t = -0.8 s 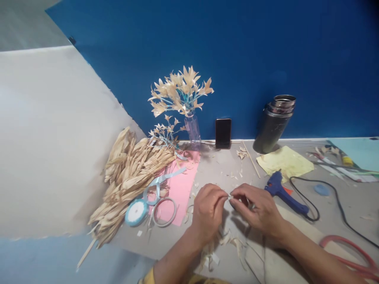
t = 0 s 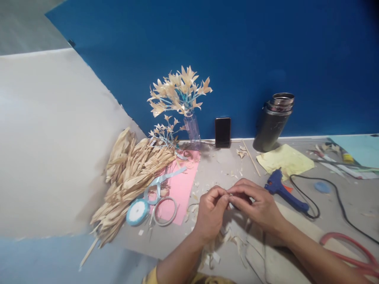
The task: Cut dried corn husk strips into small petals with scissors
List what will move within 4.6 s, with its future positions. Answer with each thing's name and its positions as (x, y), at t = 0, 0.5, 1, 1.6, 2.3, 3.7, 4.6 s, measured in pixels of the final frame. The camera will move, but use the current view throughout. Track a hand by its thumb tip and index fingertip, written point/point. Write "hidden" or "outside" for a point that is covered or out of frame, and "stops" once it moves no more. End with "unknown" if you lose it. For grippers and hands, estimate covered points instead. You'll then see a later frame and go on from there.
small corn husk piece: (229, 195) (230, 201) (230, 201) (229, 195) (227, 192) hidden (230, 209)
thin wire stem: (192, 205) (192, 205) (192, 205) (192, 205) hidden (199, 211) (231, 231)
left hand: (229, 195)/(230, 202) (235, 204)/(232, 207) (235, 203)/(230, 207) (226, 195)/(224, 197) (216, 163)/(219, 163) (193, 212)/(196, 207) (236, 229)/(235, 229)
right hand: (230, 196)/(228, 196) (230, 200)/(234, 206) (229, 200)/(234, 204) (230, 192)/(231, 195) (233, 192)/(230, 196) (241, 199)/(242, 199) (226, 209)/(236, 216)

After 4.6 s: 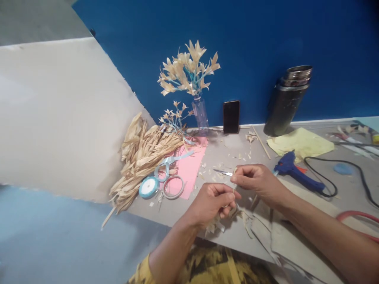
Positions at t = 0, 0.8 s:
left hand: (239, 194)/(239, 198) (235, 191)/(228, 197)

